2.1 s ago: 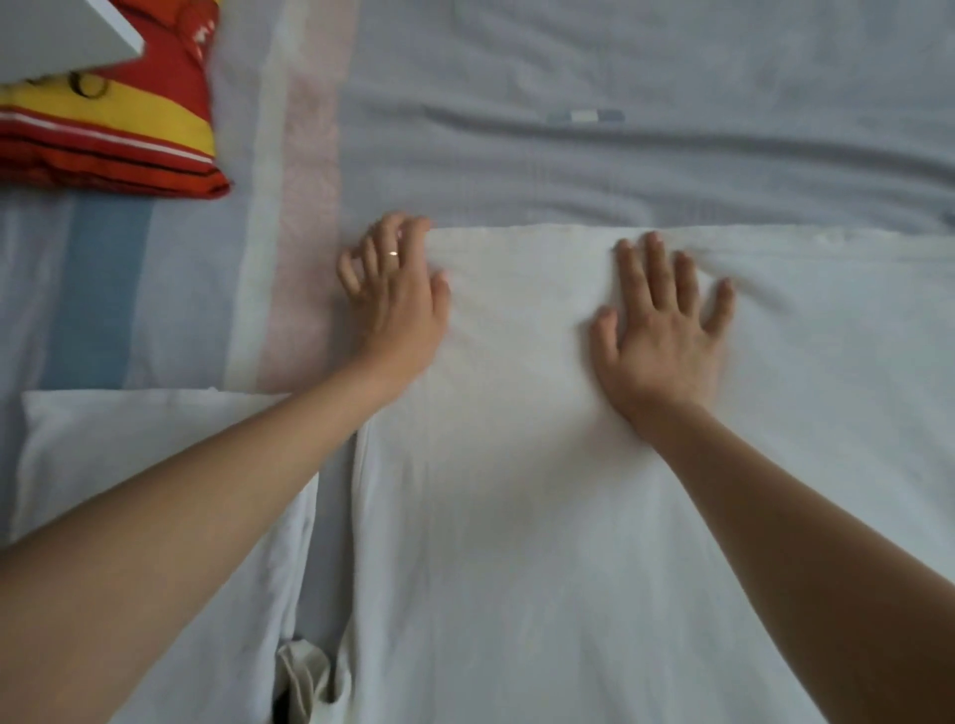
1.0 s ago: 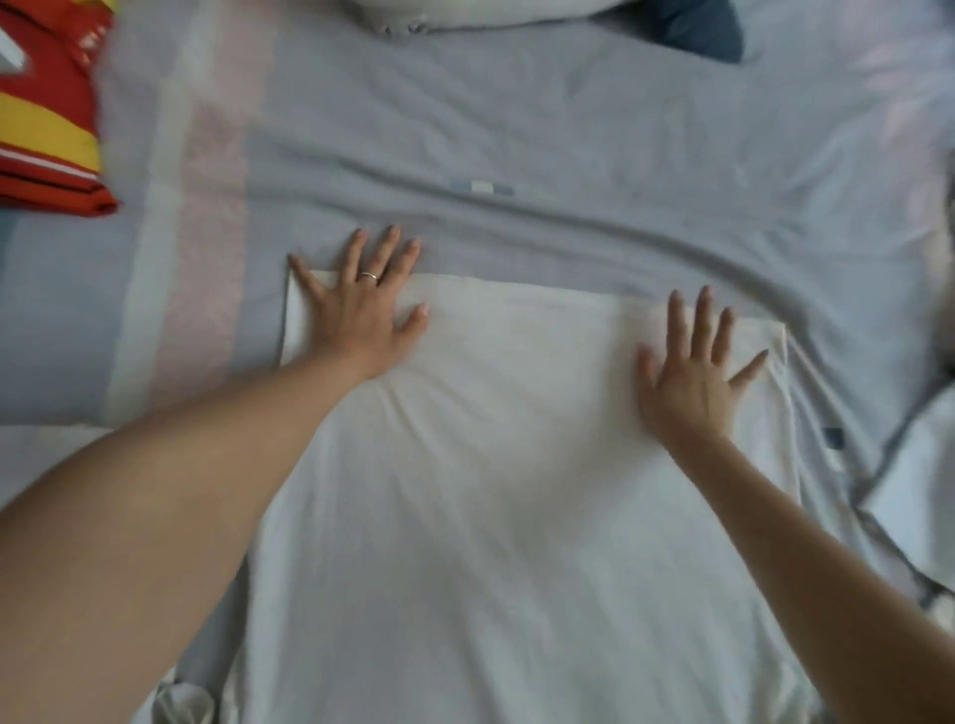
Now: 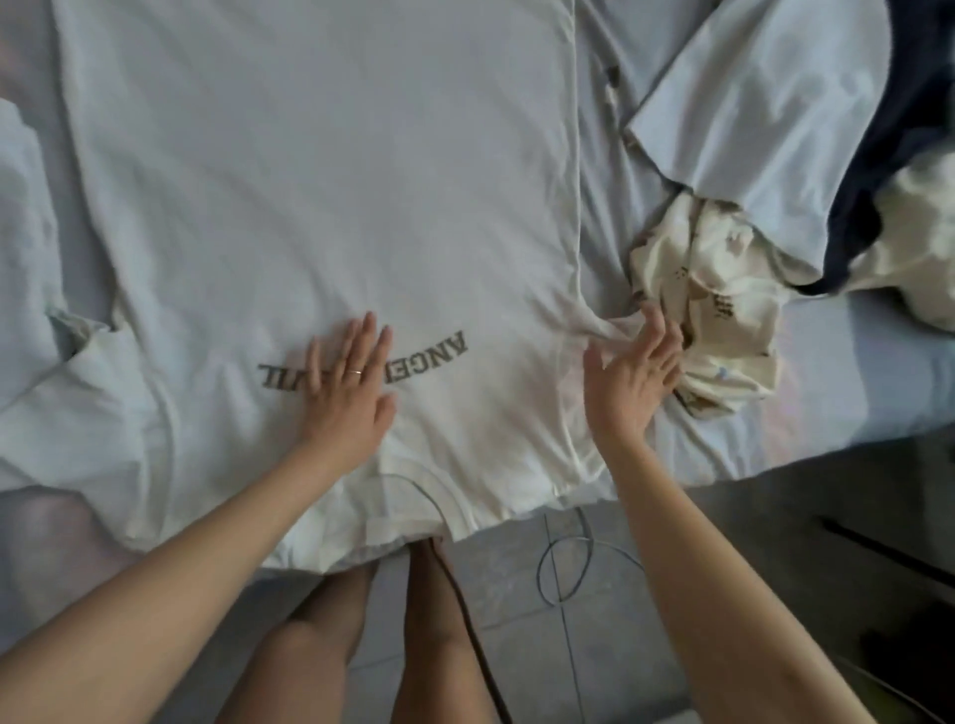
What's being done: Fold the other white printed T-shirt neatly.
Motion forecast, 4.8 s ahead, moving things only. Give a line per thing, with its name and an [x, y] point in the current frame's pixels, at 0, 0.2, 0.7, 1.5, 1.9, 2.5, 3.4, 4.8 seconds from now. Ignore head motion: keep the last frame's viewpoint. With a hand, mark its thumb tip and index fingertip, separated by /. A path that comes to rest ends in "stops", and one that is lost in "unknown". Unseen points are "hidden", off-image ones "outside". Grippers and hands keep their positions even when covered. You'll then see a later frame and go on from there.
white ANGEL&DEVIL printed T-shirt: [351, 224] [350, 223] [369, 255] [360, 260] [348, 260] [351, 264] [363, 265] [299, 235]
left hand: [389, 396]/[384, 327] [482, 505]/[507, 462] [485, 354]/[537, 368] [448, 398]/[427, 365] [488, 396]/[454, 365] [408, 413]/[383, 400] [453, 386]/[438, 321] [94, 459]/[83, 473]
right hand: [599, 346]/[651, 312] [592, 369]/[658, 384] [536, 426]/[548, 392] [548, 316]/[550, 305] [485, 310]/[485, 284] [509, 295]/[507, 285] [520, 289]/[543, 240] [245, 439]/[225, 392]

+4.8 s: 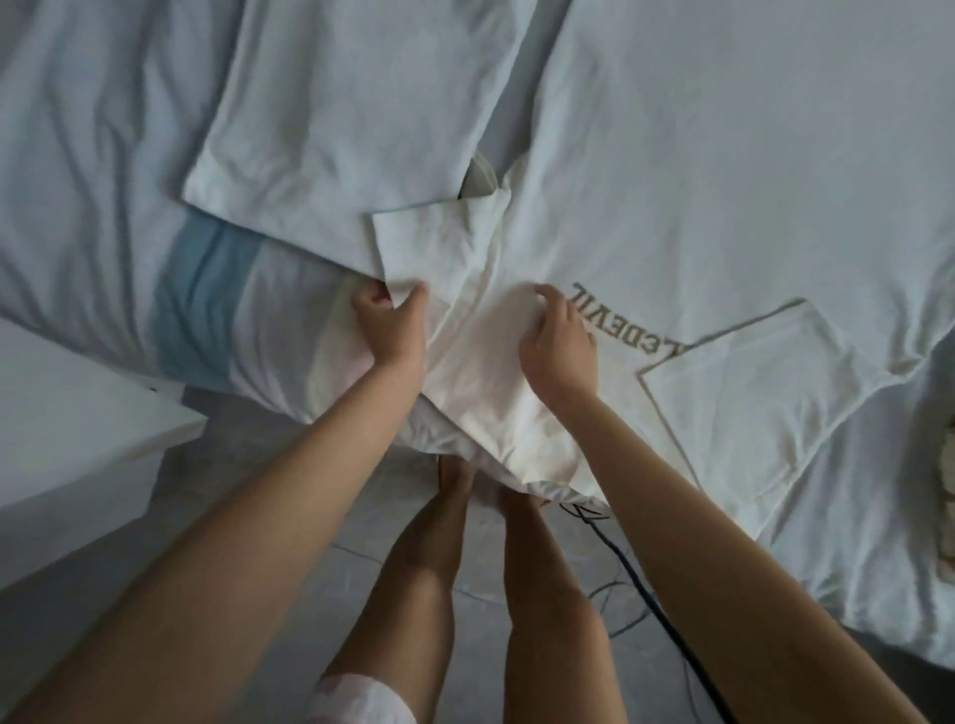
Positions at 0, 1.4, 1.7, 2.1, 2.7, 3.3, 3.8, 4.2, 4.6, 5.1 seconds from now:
white ANGEL&DEVIL printed T-shirt: [716, 187] [731, 219] [728, 219] [720, 233] [717, 227] [713, 270] [742, 290] [703, 315] [726, 274] [717, 255]
left hand: [426, 287]/[398, 293] [446, 410]/[494, 349] [468, 417]/[495, 355] [461, 423]/[500, 352] [454, 443]/[505, 387] [458, 389]/[503, 391] [448, 442]/[463, 443] [453, 429]/[454, 432] [608, 103]/[635, 95] [617, 67]/[616, 58]
right hand: [538, 336]/[539, 288] [635, 368]/[639, 338] [556, 352]/[575, 300] [580, 295]/[608, 241] [593, 485]/[606, 431] [739, 531]/[712, 468] [798, 603]/[750, 578] [760, 571]/[744, 554] outside/[954, 295] outside

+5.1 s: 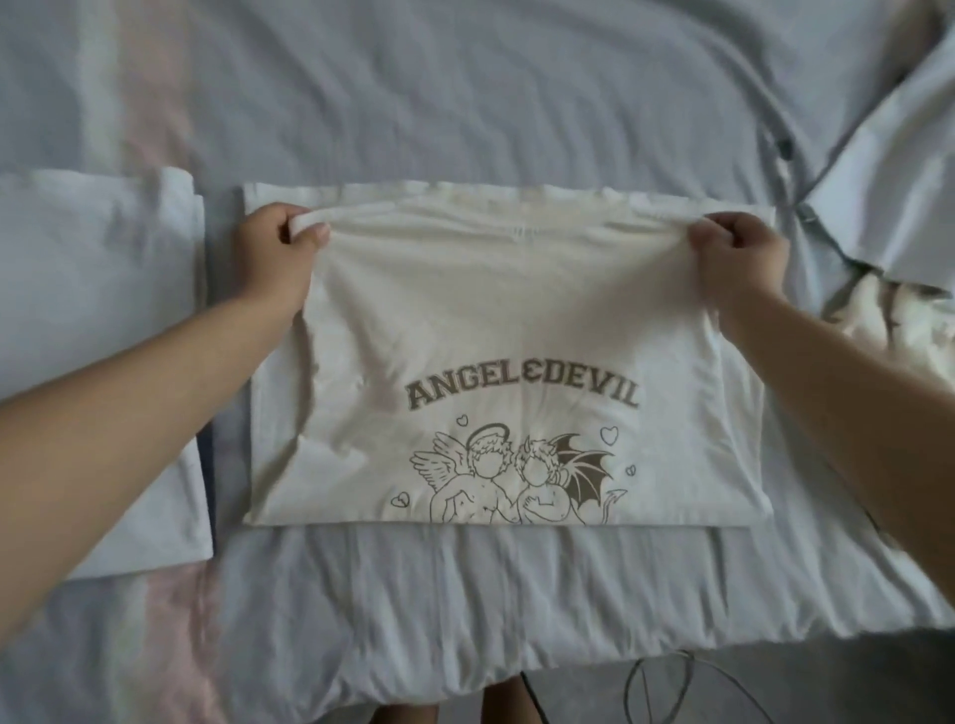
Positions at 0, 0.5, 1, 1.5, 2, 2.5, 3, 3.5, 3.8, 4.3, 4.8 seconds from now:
white ANGEL&DEVIL printed T-shirt: [515, 351] [512, 348] [516, 347] [514, 361] [498, 369] [338, 375] [349, 355] [350, 379] [343, 286] outside [460, 418]
left hand: [322, 225]/[315, 219] [323, 214]/[314, 209] [297, 417]/[292, 424] [300, 464]/[274, 486] [266, 506]/[245, 505] [247, 491]/[262, 521] [230, 517]/[215, 546] [213, 524]/[209, 545] [128, 245]/[150, 283] outside [327, 564]/[319, 569]
right hand: [696, 226]/[695, 222] [685, 224]/[699, 226] [715, 478]/[743, 462] [745, 490]/[751, 505] [722, 458]/[716, 462] [267, 509]/[274, 459] [456, 513]/[448, 442] [534, 510]/[493, 464] [548, 288]/[514, 234] outside [557, 570]/[552, 517]

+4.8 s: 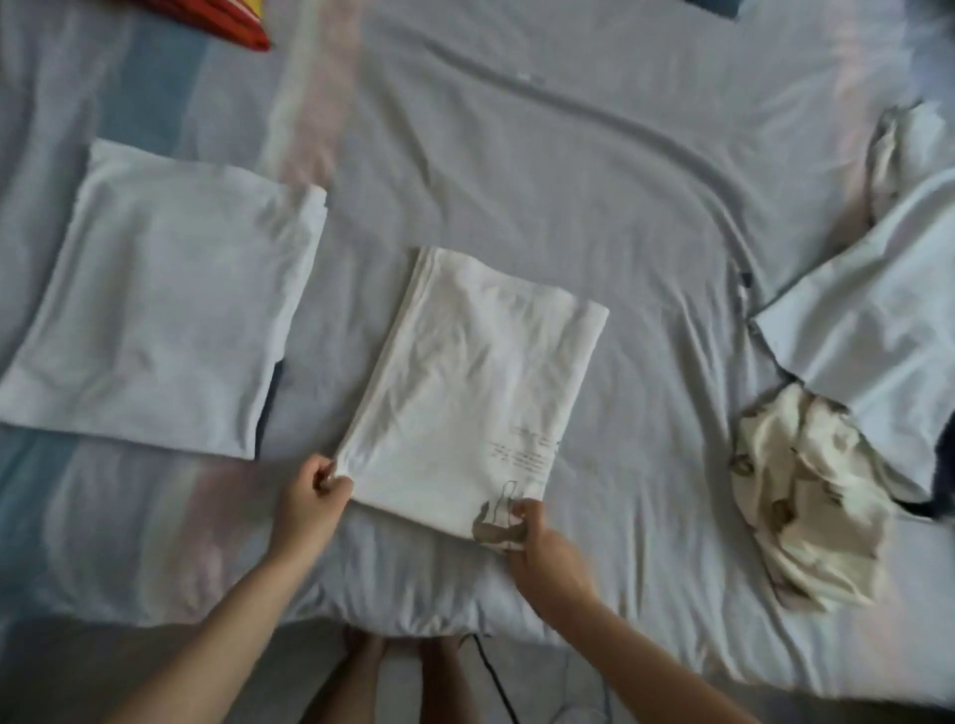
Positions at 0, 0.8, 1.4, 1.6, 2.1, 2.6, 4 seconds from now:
white ANGEL&DEVIL printed T-shirt: [470, 396] [444, 420] [446, 394] [446, 394] [446, 394] [446, 394] [135, 31]
left hand: [345, 479]/[335, 485] [333, 490]/[328, 493] [427, 494]/[371, 442] [430, 498]/[360, 440] [443, 514]/[353, 433] [443, 520]/[360, 436] outside
right hand: [511, 538]/[516, 501] [422, 270]/[425, 263] [410, 446]/[380, 412] [450, 308]/[438, 272] [556, 356]/[553, 311] [471, 568]/[445, 517] [252, 126]/[238, 83]

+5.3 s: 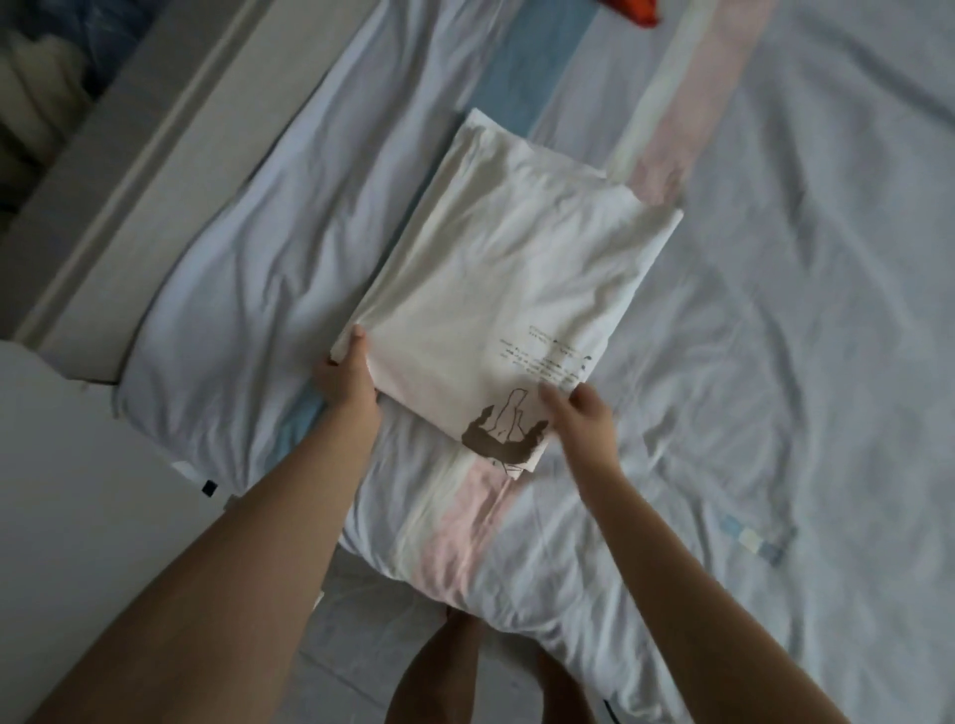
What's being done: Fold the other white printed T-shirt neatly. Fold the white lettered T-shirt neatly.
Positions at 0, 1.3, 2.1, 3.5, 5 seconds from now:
white ANGEL&DEVIL printed T-shirt: [504, 291] [478, 278] stops
left hand: [364, 323]/[351, 343] [510, 339]/[447, 284] [667, 549]/[645, 455] outside unknown
right hand: [541, 388]/[545, 386] [501, 240]/[491, 188] [817, 584]/[819, 526] outside unknown

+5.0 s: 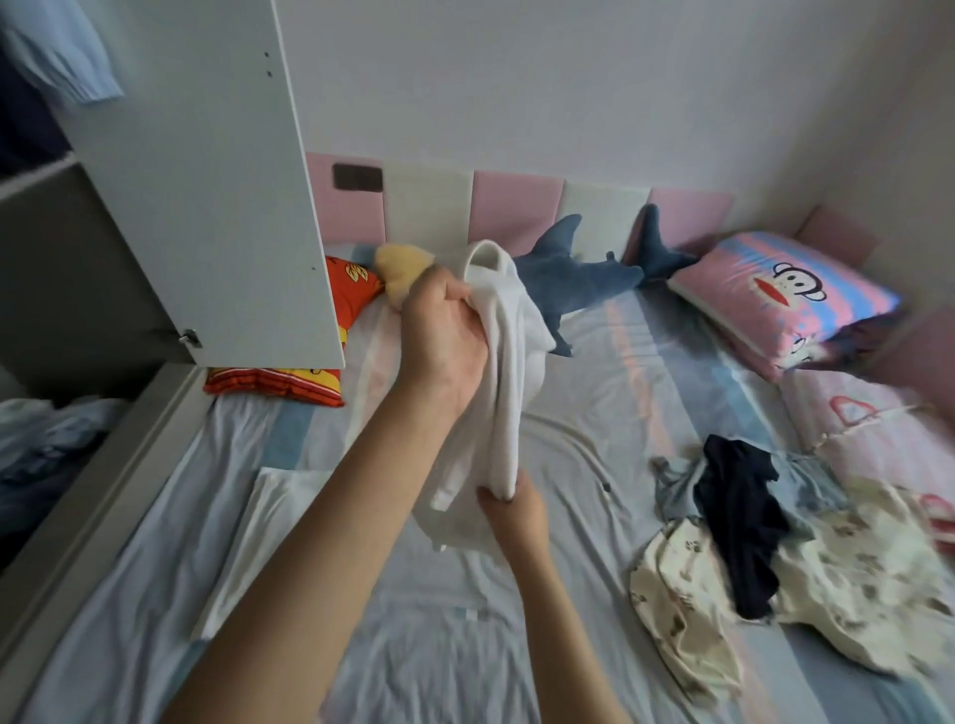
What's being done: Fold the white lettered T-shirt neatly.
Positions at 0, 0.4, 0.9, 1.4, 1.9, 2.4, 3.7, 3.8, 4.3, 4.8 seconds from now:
plain-looking white T-shirt: [492, 388] [541, 509] [519, 496] [581, 543] [527, 560] [471, 524] [539, 522] [539, 524] [521, 515] [513, 519]
left hand: [475, 287]/[481, 268] [556, 468]/[519, 394] [418, 404]/[432, 401] [554, 528]/[526, 387] [533, 434]/[515, 448] [417, 412]/[411, 428] [371, 425]/[365, 425] [361, 410]/[356, 416] [380, 418]/[359, 408] [355, 380]/[356, 371]
right hand: [478, 491]/[495, 473] [550, 425]/[538, 438] [617, 417]/[607, 409] [594, 432]/[598, 432] [559, 505]/[558, 413] [525, 503]/[547, 459] [749, 373]/[732, 370] [737, 368]/[729, 367] [670, 427]/[723, 405] [710, 389]/[705, 391]

